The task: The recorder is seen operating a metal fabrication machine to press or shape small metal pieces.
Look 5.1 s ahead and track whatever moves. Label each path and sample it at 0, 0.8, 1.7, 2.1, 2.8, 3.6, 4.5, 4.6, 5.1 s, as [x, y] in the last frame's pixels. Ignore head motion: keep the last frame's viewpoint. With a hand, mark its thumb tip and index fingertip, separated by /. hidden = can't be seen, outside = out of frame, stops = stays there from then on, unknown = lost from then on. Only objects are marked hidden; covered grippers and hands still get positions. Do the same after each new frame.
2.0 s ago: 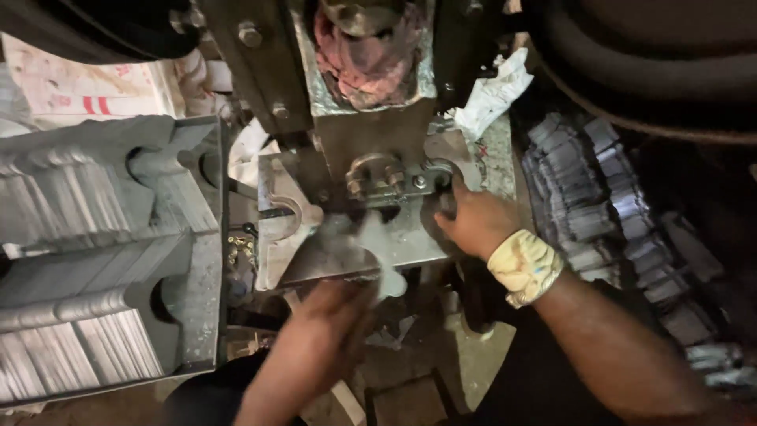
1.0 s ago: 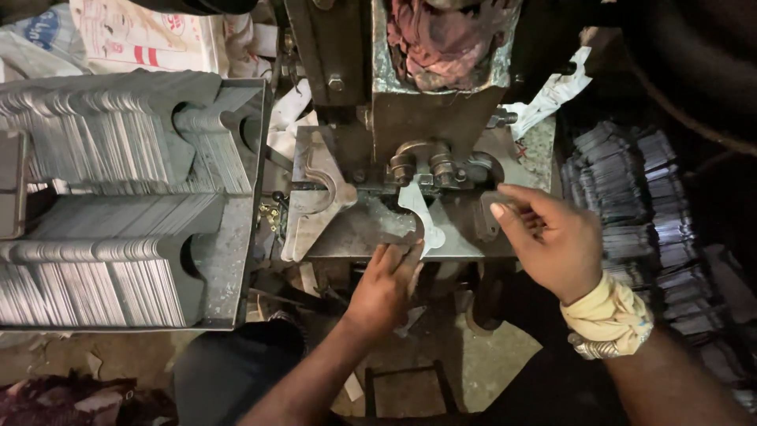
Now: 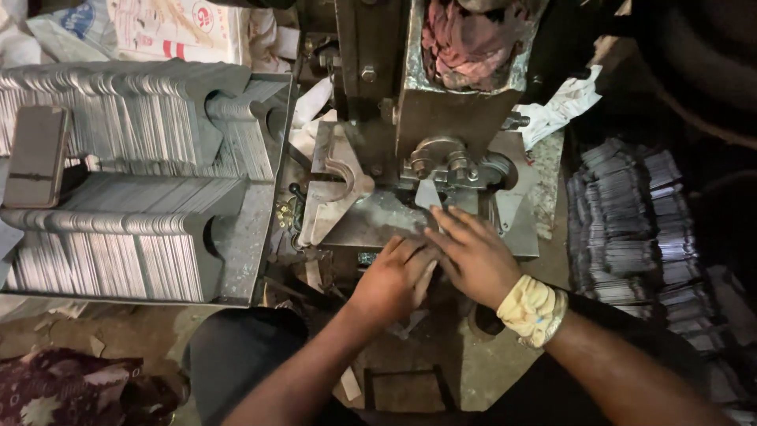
flat notched metal plate: [434, 218] [435, 230] [534, 197] [525, 196] hidden hidden hidden hidden hidden
flat notched metal plate: hidden [357, 175] [445, 221] [448, 221] [421, 241] [438, 228] [520, 189] [520, 188] hidden
flat notched metal plate: hidden hidden hidden hidden hidden [358, 172] [442, 220] stops
left hand: [431, 272]/[433, 250] [347, 212]/[343, 185] [431, 268]/[439, 241] [433, 269]/[441, 246] [397, 272]/[393, 236] [344, 209]/[347, 185] [429, 260]/[431, 234] stops
right hand: [442, 259]/[428, 227] [444, 206]/[432, 214] [551, 174]/[547, 174] [541, 167]/[546, 157] [445, 274]/[433, 255] [443, 206]/[433, 214] [535, 167]/[534, 161] [529, 166]/[533, 159] [448, 248]/[436, 216]

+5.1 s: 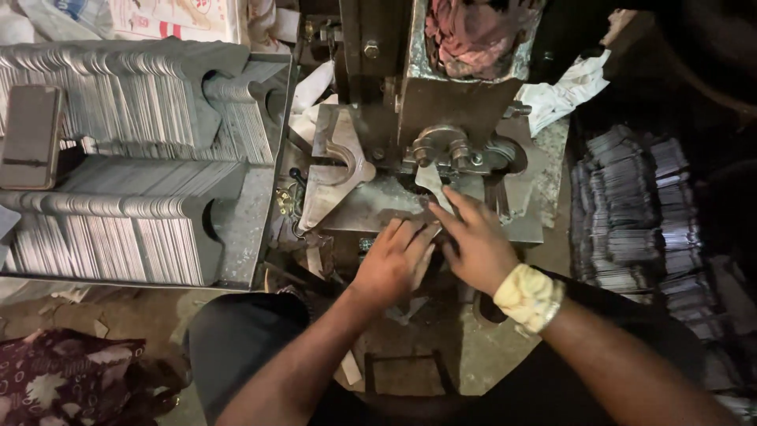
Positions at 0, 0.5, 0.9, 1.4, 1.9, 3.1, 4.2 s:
flat notched metal plate: [442, 206] [451, 226] [439, 219] [438, 213] [554, 204] hidden hidden
flat notched metal plate: hidden [358, 167] [358, 167] [345, 159] [446, 218] [420, 200] [444, 219]
left hand: [432, 250]/[435, 224] [350, 202]/[339, 169] [340, 202]/[344, 175] [328, 189]/[331, 170] [428, 260]/[437, 239] [415, 244]/[419, 233] [350, 193]/[351, 176]
right hand: [449, 237]/[437, 205] [452, 215]/[443, 223] [444, 195]/[433, 204] [448, 202]/[441, 202] [573, 185]/[562, 184] [429, 241]/[418, 213] [451, 195]/[439, 203]

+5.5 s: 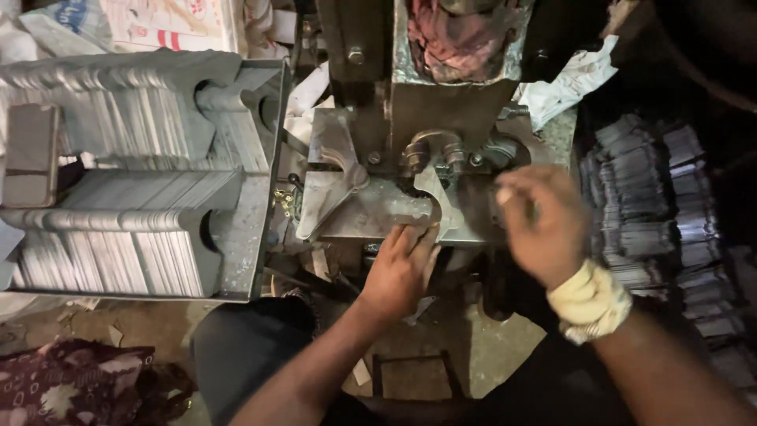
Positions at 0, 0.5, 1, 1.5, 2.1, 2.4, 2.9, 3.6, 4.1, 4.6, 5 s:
flat notched metal plate: [441, 209] [419, 234] [432, 215] [431, 222] [565, 171] [539, 173] hidden hidden hidden hidden hidden
flat notched metal plate: hidden hidden [347, 170] [411, 213] [448, 219] [426, 211] [419, 222] [406, 243] [428, 221] [426, 223] [425, 227]
flat notched metal plate: hidden hidden hidden hidden hidden hidden hidden hidden [342, 175] [341, 173] [415, 217]
left hand: [434, 260]/[437, 235] [395, 267]/[392, 241] [332, 204]/[327, 182] [389, 264]/[398, 240] [435, 267]/[446, 237] [423, 261]/[432, 235] [412, 245]/[418, 226] [383, 279]/[385, 245] [330, 207]/[324, 188] [330, 209]/[329, 188] [388, 272]/[403, 246]
right hand: [502, 193]/[501, 181] [446, 261]/[433, 247] [437, 191]/[427, 203] [443, 196]/[434, 203] [584, 154]/[573, 154] [554, 152]/[552, 146] [491, 191]/[497, 167] [428, 282]/[419, 258] [437, 203]/[428, 210] stops

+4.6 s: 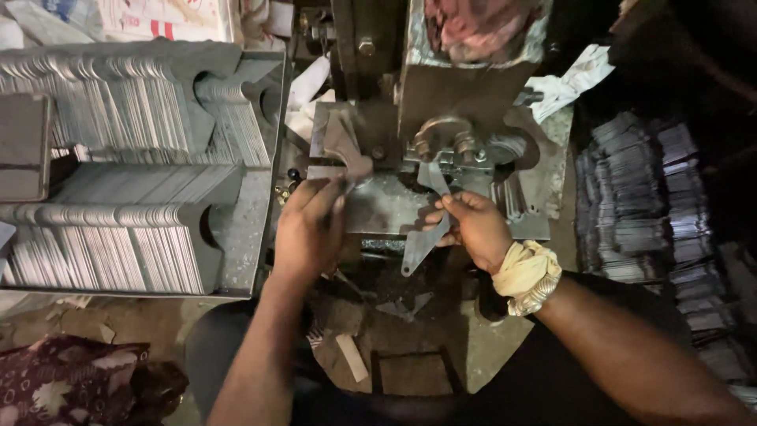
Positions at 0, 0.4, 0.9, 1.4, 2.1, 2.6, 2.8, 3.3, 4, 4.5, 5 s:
flat notched metal plate: [436, 218] [436, 222] [562, 168] hidden hidden hidden hidden hidden hidden hidden hidden
flat notched metal plate: [354, 164] [433, 212] [448, 204] [442, 201] [440, 231] [435, 209] [436, 210] [500, 225] [545, 164] hidden hidden
flat notched metal plate: hidden hidden hidden hidden hidden [353, 159] [364, 167] [441, 210] [443, 202] [440, 207] [430, 221]
left hand: [342, 202]/[342, 180] [404, 269]/[420, 242] [433, 250]/[442, 220] [427, 254]/[437, 217] [381, 231]/[375, 196] [332, 199]/[335, 171] [352, 215]/[356, 185] [426, 255]/[434, 224] [429, 255]/[440, 220] [437, 266]/[439, 237] [337, 201]/[331, 172]
right hand: [448, 195]/[438, 203] [452, 197]/[445, 202] [580, 158]/[576, 156] [552, 143]/[561, 129] [449, 244]/[442, 236] [442, 182]/[433, 193] [445, 182]/[434, 194] [514, 212]/[504, 210] [545, 138]/[556, 128] [449, 250]/[436, 218] [439, 197]/[426, 207]

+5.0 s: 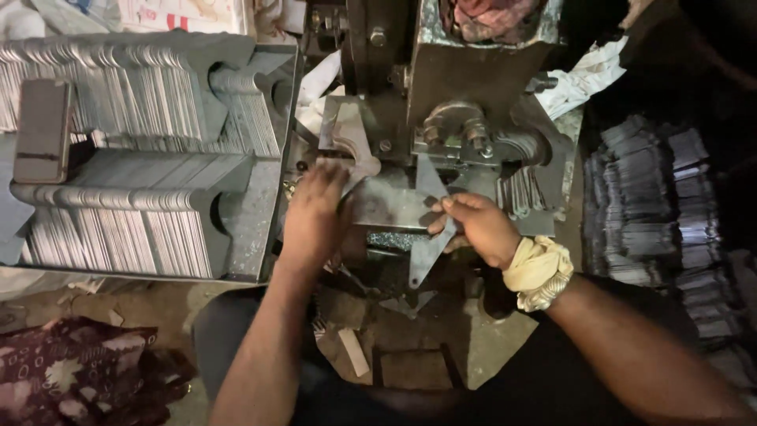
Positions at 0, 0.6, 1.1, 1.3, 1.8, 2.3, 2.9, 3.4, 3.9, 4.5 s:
flat notched metal plate: [439, 222] [454, 226] [445, 212] [443, 215] [437, 218] [510, 218] [554, 166] hidden hidden hidden
flat notched metal plate: [363, 162] [363, 162] [375, 161] [394, 180] [434, 204] [453, 203] [453, 203] [452, 204] [442, 210] [442, 205]
flat notched metal plate: hidden hidden hidden hidden hidden hidden hidden hidden [355, 158] [378, 176]
left hand: [348, 200]/[343, 171] [341, 206]/[348, 171] [357, 205]/[362, 175] [374, 224]/[380, 197] [407, 255]/[415, 231] [433, 248]/[438, 217] [438, 247]/[445, 216] [435, 260]/[443, 235] [338, 194]/[332, 164] [353, 215]/[363, 179]
right hand: [449, 199]/[435, 209] [463, 205]/[449, 214] [454, 190]/[441, 200] [455, 190]/[441, 199] [455, 194]/[446, 201] [527, 214]/[522, 209] [566, 133]/[569, 124] [458, 248]/[442, 217] [451, 187]/[441, 198] [450, 182]/[440, 192]

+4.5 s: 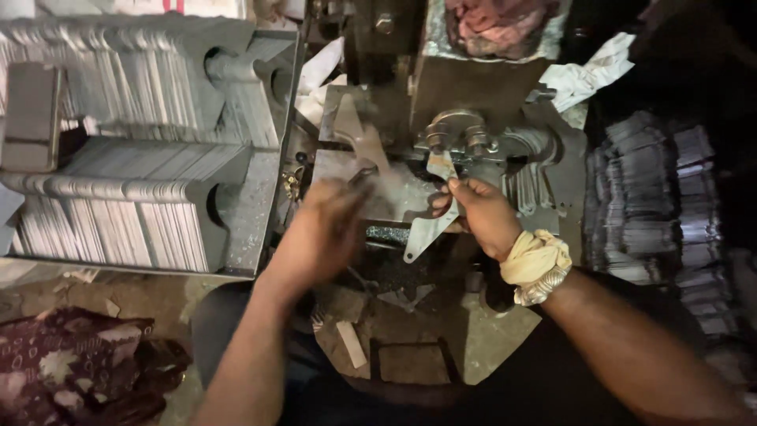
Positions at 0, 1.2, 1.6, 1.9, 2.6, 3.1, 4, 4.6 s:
flat notched metal plate: [381, 174] [453, 199] [443, 206] [447, 220] [435, 214] [577, 200] hidden hidden
stack of punched metal plates: [539, 166] [539, 166] [539, 166] [539, 166] [539, 166] [539, 166] [527, 201] [517, 172]
left hand: [354, 214]/[366, 178] [433, 251]/[446, 213] [422, 270]/[431, 243] [338, 200]/[341, 178] [374, 205]/[369, 217] [426, 257]/[420, 261] [577, 203]/[586, 162] [539, 199]/[543, 173]
right hand: [452, 181]/[442, 191] [556, 150]/[561, 139] [456, 250]/[440, 223] [455, 207]/[445, 216] [447, 189]/[436, 197] [596, 180]/[587, 173] [548, 142]/[552, 117] [549, 149]/[528, 151]

